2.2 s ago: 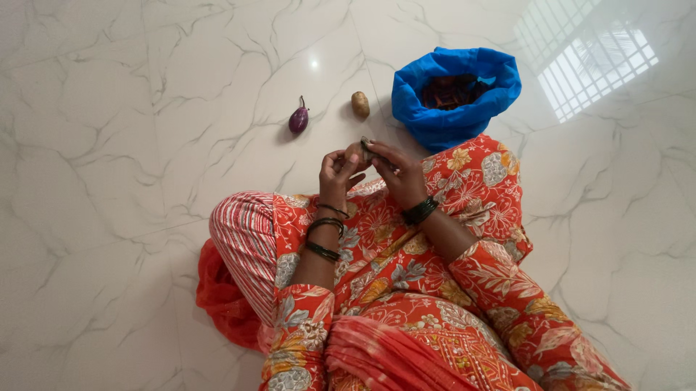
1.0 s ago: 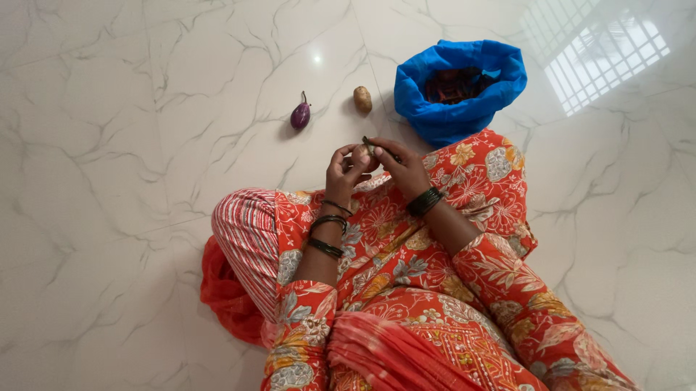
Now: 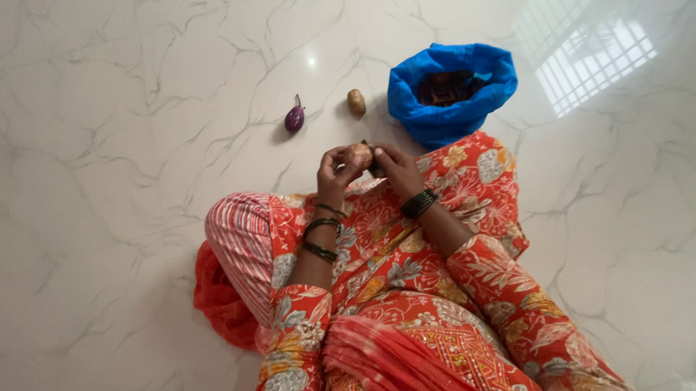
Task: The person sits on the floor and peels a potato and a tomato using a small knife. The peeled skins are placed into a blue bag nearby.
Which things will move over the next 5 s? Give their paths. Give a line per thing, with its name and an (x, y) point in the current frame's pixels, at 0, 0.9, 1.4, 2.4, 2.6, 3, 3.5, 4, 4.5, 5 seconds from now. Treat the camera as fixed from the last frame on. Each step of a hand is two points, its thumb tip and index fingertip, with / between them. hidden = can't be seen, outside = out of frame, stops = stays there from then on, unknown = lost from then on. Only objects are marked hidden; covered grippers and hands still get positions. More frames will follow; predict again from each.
small dark green checked cloth: (374, 160) (367, 150) (363, 147) (362, 145) (366, 147) (359, 145) (372, 149) (362, 148) (358, 151) (367, 148)

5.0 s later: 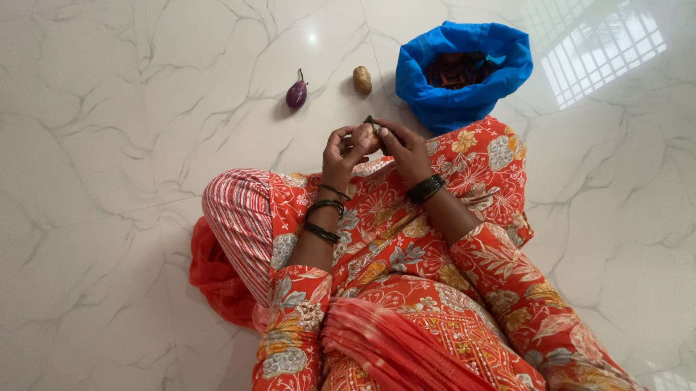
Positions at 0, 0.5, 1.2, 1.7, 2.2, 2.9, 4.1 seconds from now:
round pinkish-brown potato: (365, 137) (358, 136) (335, 84) (337, 56) (344, 59) (334, 51) (334, 51)
small dark green checked cloth: (374, 127) (369, 132) (379, 132) (375, 145) (374, 152) (452, 97) hidden
left hand: (364, 141)/(357, 129) (362, 136)/(356, 124) (349, 85)/(324, 80) (346, 66)/(329, 52) (351, 76)/(337, 44) (351, 63)/(332, 40) (375, 133)/(361, 108)
right hand: (382, 131)/(375, 121) (378, 137)/(375, 124) (390, 131)/(386, 121) (388, 142)/(381, 134) (385, 148)/(377, 143) (451, 92)/(454, 83) (477, 60)/(475, 39)

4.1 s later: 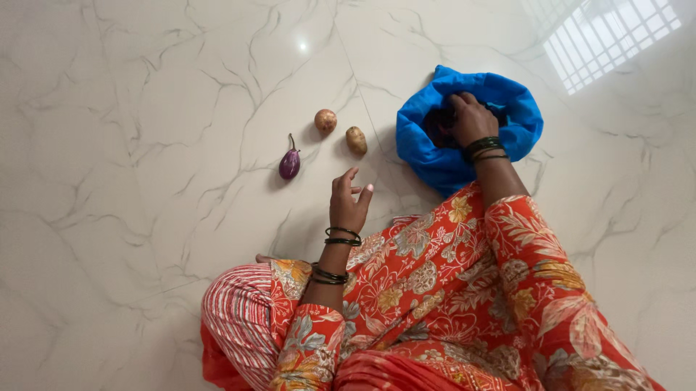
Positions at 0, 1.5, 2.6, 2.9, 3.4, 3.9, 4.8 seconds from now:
red tomato: hidden hidden (432, 107) (374, 188) (357, 183) (338, 186) (346, 190)
small dark green checked cloth: hidden hidden (431, 142) (394, 212) (407, 195) (389, 205) (354, 194)
left hand: (371, 188)/(357, 167) (380, 188)/(367, 168) (374, 173)/(372, 167) (363, 166)/(378, 171) (361, 188)/(353, 167) (348, 193)/(332, 170) (338, 192)/(340, 177)
right hand: (455, 114)/(450, 97) (424, 125)/(438, 109) (426, 124)/(432, 90) (378, 196)/(364, 172) (398, 195)/(406, 153) (384, 207)/(380, 201) (359, 207)/(352, 190)

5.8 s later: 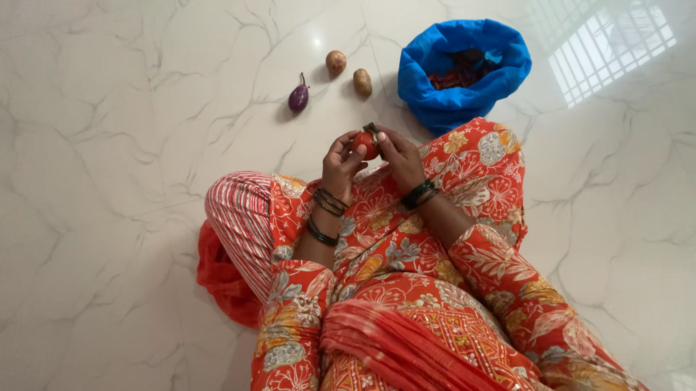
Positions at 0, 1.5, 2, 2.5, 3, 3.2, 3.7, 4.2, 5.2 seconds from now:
red tomato: (364, 146) (358, 144) (363, 148) (351, 141) (361, 142) (358, 142) (355, 141) (365, 148) (358, 151)
left hand: (362, 146)/(357, 131) (362, 144)/(354, 131) (370, 151)/(364, 139) (361, 141)/(354, 136) (358, 142)/(350, 132) (357, 141)/(358, 131) (350, 136)/(350, 128) (362, 142)/(363, 136) (355, 139)/(359, 136)
right hand: (380, 135)/(372, 127) (379, 143)/(372, 135) (379, 142)/(374, 130) (370, 149)/(369, 131) (377, 144)/(374, 132) (377, 143)/(374, 128) (375, 146)/(373, 133) (380, 140)/(375, 138) (370, 151)/(368, 134)

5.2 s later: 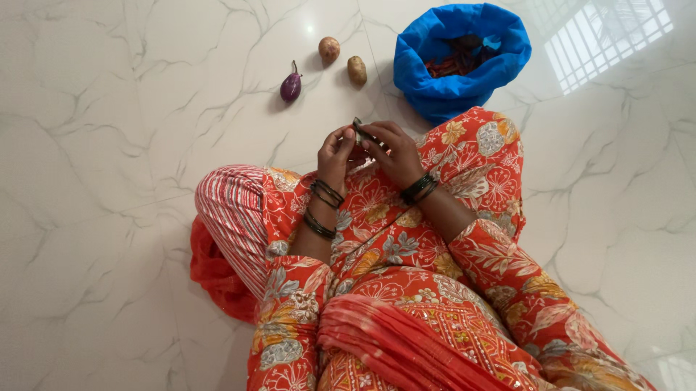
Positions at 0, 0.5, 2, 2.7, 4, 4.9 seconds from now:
right hand: (365, 143)/(363, 126) (365, 141)/(363, 126) (372, 137)/(365, 127) (376, 133)/(369, 128) (375, 133)/(368, 130) (363, 150)/(363, 132)

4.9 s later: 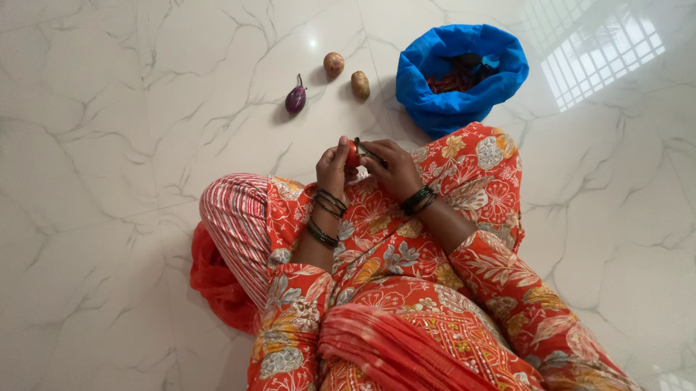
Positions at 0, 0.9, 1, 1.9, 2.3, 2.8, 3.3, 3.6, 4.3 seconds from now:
left hand: (342, 138)/(351, 150) (351, 141)/(355, 146) (357, 145)/(358, 145) (352, 142)/(352, 140) (352, 142)/(355, 141) (348, 140)/(346, 132) (353, 144)/(344, 135) (350, 148)/(351, 146) (354, 147)/(351, 147)
right hand: (364, 160)/(363, 143) (368, 154)/(363, 140) (371, 148)/(364, 136) (373, 148)/(367, 140) (368, 152)/(363, 139) (367, 156)/(363, 142) (373, 148)/(368, 138) (364, 157)/(361, 144) (372, 158)/(369, 144)

